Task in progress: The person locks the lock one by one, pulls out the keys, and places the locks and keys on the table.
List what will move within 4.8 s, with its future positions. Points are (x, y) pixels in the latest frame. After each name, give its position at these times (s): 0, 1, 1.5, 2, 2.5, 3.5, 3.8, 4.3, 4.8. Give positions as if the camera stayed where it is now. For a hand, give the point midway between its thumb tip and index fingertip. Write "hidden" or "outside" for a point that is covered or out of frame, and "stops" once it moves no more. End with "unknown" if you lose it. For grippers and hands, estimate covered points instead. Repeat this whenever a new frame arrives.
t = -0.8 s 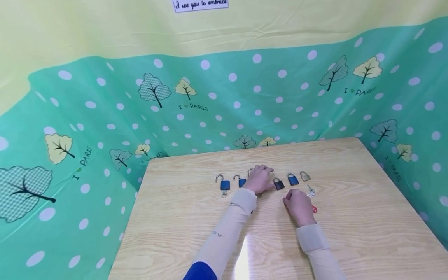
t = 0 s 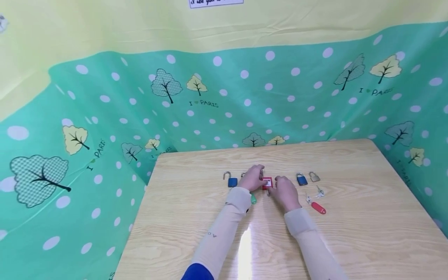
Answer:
red padlock: (267, 183) (269, 184) (270, 186) (269, 185) (268, 184) (271, 183) (273, 181) (273, 175) (275, 176)
left hand: (264, 175) (266, 175) (265, 168) stops

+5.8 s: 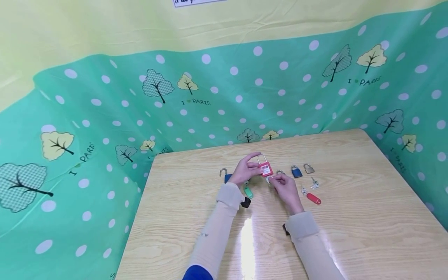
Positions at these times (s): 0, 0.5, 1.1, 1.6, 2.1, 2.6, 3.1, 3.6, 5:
red padlock: (266, 169) (253, 158) (262, 169) (264, 172) stops
large silver key with ring: (268, 180) (269, 182) (269, 188) (270, 190) (270, 191) (269, 191) (270, 194) (270, 195) hidden
left hand: (259, 162) (246, 152) (258, 162) (261, 166) (261, 168) (262, 170) (262, 170) (254, 165) (245, 171)
right hand: (268, 179) (269, 184) (270, 189) (271, 193) (270, 194) (268, 193) (270, 195) (270, 191) (243, 187)

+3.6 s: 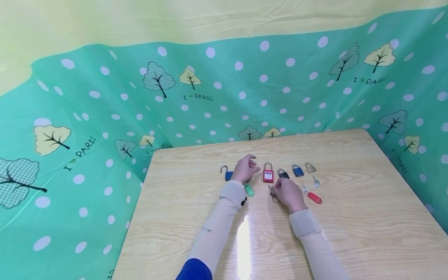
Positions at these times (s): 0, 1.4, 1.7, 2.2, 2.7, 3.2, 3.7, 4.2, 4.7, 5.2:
small blue padlock: hidden (246, 172) (248, 172) (249, 167) (250, 167) (249, 167) (248, 166) (250, 164) stops
key with green tag: (249, 190) (248, 190) (249, 190) (249, 185) (247, 182) (247, 184) (247, 179) hidden hidden hidden
left hand: (256, 163) (246, 169) (246, 167) (247, 163) (248, 163) (248, 161) (248, 161) (250, 159) stops
right hand: (272, 190) (245, 185) (246, 186) (247, 179) (245, 177) (244, 176) (244, 175) (247, 173) stops

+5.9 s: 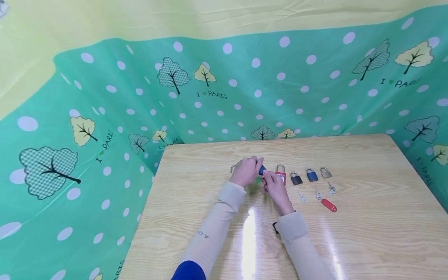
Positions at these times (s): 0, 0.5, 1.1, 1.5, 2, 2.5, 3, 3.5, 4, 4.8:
small blue padlock: (262, 170) (264, 169) (270, 165) (266, 166) (268, 169) (262, 169) (261, 174) stops
key with green tag: (258, 180) (261, 181) (263, 182) (265, 182) (267, 184) (265, 191) (261, 195) (259, 197) (260, 198) (257, 201)
large blue padlock: (233, 170) (233, 170) (233, 170) (233, 170) (233, 170) (233, 170) (233, 170) (233, 170) (233, 170) (242, 179)
left hand: (258, 164) (261, 163) (267, 161) (263, 162) (264, 164) (258, 164) (259, 171) (259, 173) (259, 173) (241, 168)
right hand: (261, 177) (260, 178) (266, 174) (265, 175) (266, 180) (263, 187) (262, 191) (263, 194) (263, 194) (253, 188)

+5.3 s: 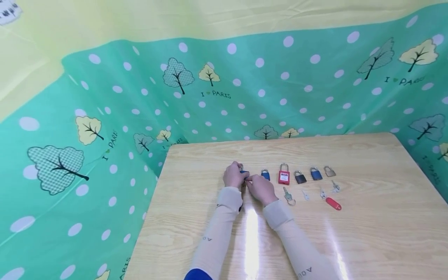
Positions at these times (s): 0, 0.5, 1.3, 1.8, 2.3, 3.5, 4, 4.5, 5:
large blue padlock: (244, 173) (246, 173) (248, 167) (247, 169) (248, 169) (246, 174) (250, 175) stops
left hand: (243, 171) (243, 171) (244, 162) (243, 162) (243, 160) (242, 163) (244, 163) (246, 165) (245, 168)

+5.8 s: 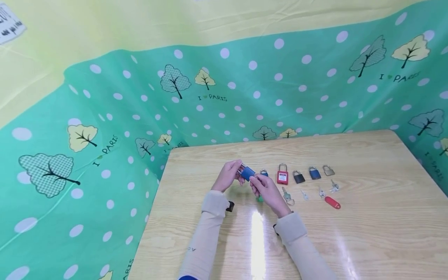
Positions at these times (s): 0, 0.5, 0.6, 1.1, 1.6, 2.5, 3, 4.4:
short silver key with ring: hidden hidden hidden hidden (252, 180) (250, 183) (249, 189) (247, 194)
right hand: (249, 183) (249, 182) (250, 182) (250, 181) (249, 180) (251, 187) (248, 191) (248, 198)

